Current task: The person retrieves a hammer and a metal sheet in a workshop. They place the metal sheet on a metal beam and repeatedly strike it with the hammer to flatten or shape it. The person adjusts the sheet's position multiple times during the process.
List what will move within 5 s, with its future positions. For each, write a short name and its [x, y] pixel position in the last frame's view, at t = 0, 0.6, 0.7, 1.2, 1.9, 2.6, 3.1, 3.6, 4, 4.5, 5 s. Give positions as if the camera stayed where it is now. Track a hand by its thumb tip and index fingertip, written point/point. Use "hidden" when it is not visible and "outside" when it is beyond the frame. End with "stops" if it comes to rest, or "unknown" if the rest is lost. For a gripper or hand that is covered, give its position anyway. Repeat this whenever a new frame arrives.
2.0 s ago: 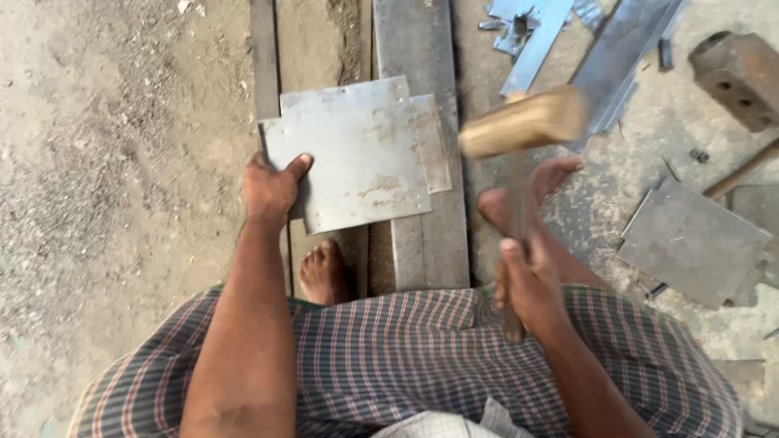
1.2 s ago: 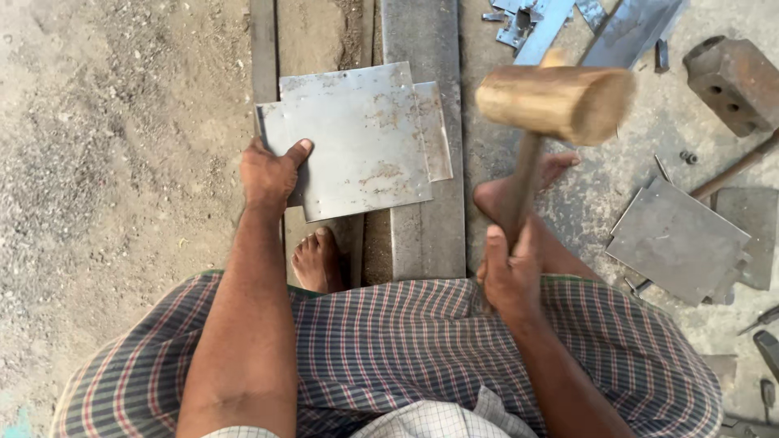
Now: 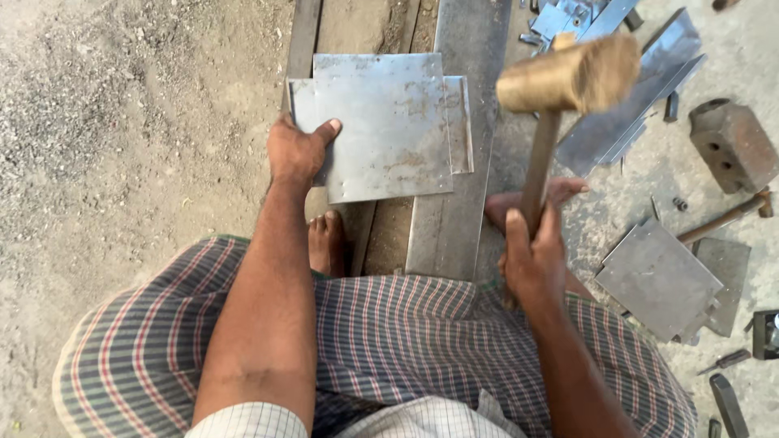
notched metal sheet: [381, 127] [382, 124] [378, 121] [382, 122] [382, 120] [382, 122] [381, 127] [383, 121] [383, 123] [375, 127] [407, 149]
wooden mallet: [550, 122] [536, 189] [547, 195] [532, 168] [540, 134] [557, 97] [508, 89] [501, 110] [516, 133] [507, 187] [509, 181]
left hand: [337, 127]/[308, 125] [337, 122]/[308, 120] [334, 121]/[312, 122] [339, 116]/[292, 108] [338, 116]/[304, 112] [337, 120]/[301, 119] [338, 125]/[300, 124] [337, 120]/[301, 116] [340, 117]/[296, 116] [330, 124]/[302, 117] [367, 200]/[355, 213]
right hand: [511, 221]/[538, 202] [501, 277]/[521, 261] [504, 277]/[519, 266] [511, 251]/[528, 236] [510, 228]/[527, 218] [511, 199]/[527, 194] [503, 165]/[535, 141] [492, 186]/[531, 137] [505, 221]/[540, 180] [497, 266]/[529, 228] [501, 271]/[531, 233]

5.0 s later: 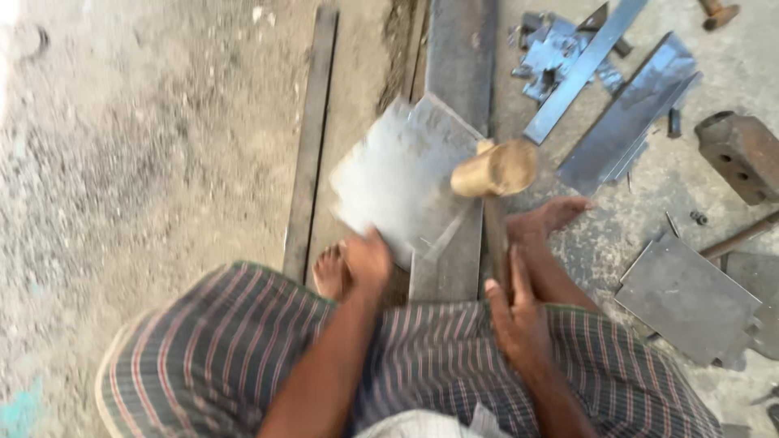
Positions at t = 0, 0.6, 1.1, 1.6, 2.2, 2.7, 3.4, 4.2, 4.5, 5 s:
notched metal sheet: [408, 180] [456, 190] [399, 176] [396, 158] [397, 161] [398, 165] [400, 168] [390, 174] [390, 171] [384, 167]
wooden mallet: [494, 201] [579, 206] [595, 208] [526, 229] [598, 211] [522, 194] [541, 156] [561, 232] [573, 194] [515, 142]
left hand: [373, 227]/[364, 240] [463, 178]/[437, 113] [364, 167]/[338, 168] [360, 153]/[338, 155] [359, 158]/[343, 160] [360, 156]/[341, 157] [362, 161]/[346, 160] [353, 173]/[336, 171] [352, 173]/[335, 172] [344, 165]/[331, 161]
right hand: [493, 284]/[520, 248] [551, 282]/[579, 258] [561, 278]/[586, 250] [523, 286]/[526, 268] [551, 280]/[567, 260] [518, 248]/[534, 231] [535, 216]/[556, 193] [505, 297]/[538, 279] [511, 266]/[546, 241] [499, 217]/[532, 190]

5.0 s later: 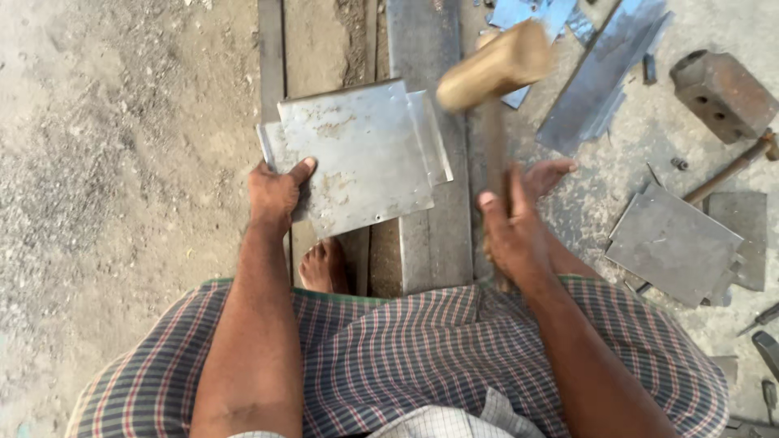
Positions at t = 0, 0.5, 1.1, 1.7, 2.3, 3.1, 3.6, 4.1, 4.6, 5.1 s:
wooden mallet: [494, 112] [478, 96] [512, 142] [521, 169] [515, 105] [459, 89] [477, 73] [457, 129] [499, 109] [481, 165]
right hand: [486, 197]/[517, 161] [480, 175]/[513, 136] [495, 233]/[527, 191] [498, 265]/[526, 231] [493, 213]/[529, 176] [465, 170]/[491, 119] [483, 181]/[511, 133] [470, 207]/[501, 161] [492, 223]/[527, 175] [490, 249]/[517, 201]

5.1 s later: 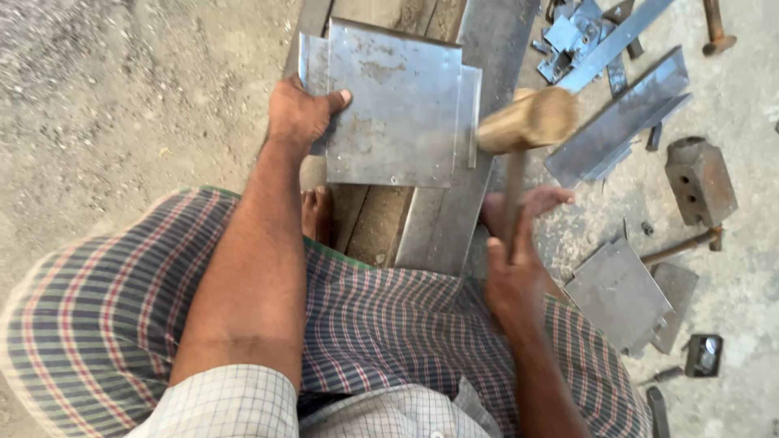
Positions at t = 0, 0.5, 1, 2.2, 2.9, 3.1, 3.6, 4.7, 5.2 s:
notched metal sheet: [391, 106] [387, 97] [398, 106] [441, 115] [433, 110] [434, 113] [438, 118] [435, 118] [430, 113]
wooden mallet: [521, 156] [542, 175] [533, 190] [667, 229] [513, 227] [619, 221] [565, 181] [569, 110] [611, 172]
left hand: [344, 94]/[320, 89] [346, 88]/[326, 79] [351, 92]/[322, 93] [430, 94]/[406, 88] [421, 93]/[395, 88] [418, 95]/[391, 90] [424, 98]/[391, 91] [421, 95]/[397, 90] [414, 92]/[396, 89]
right hand: [500, 240]/[540, 203] [499, 262]/[541, 231] [509, 270]/[549, 241] [597, 296]/[602, 275] [494, 288]/[491, 277] [551, 281]/[545, 266] [530, 237]/[539, 221] [550, 179]/[567, 163] [541, 247]/[569, 222]

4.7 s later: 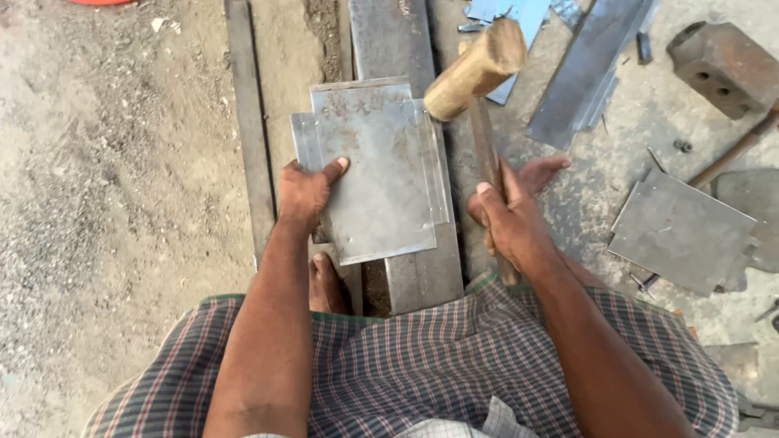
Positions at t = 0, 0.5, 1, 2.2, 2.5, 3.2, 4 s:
notched metal sheet: [371, 169] [363, 168] [344, 166] stops
wooden mallet: [481, 112] [544, 156] [476, 214] [457, 162] [455, 129] [427, 100] [432, 87]
left hand: [345, 159]/[329, 161] [337, 161]/[327, 161] [320, 162]/[305, 163] [316, 166]/[303, 170] stops
right hand: [490, 186]/[509, 157] [505, 260]/[531, 218] [479, 299]/[492, 278] [452, 242]/[486, 196] [456, 225]/[479, 209] [437, 181]/[452, 189] [444, 186]/[474, 137]

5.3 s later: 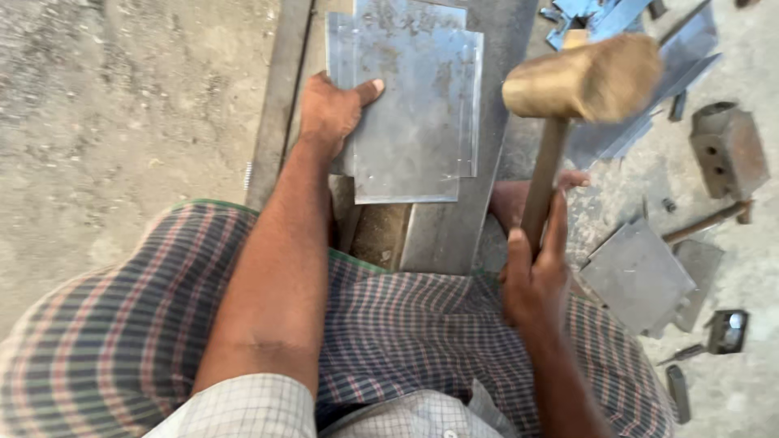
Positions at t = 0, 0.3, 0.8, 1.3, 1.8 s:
wooden mallet: [560, 122] [563, 140] [522, 183] [564, 216] [537, 139]
right hand: [519, 237]/[561, 198] [518, 251]/[562, 215] [503, 269]/[545, 228] [512, 306]/[554, 274] [507, 236]/[545, 198]

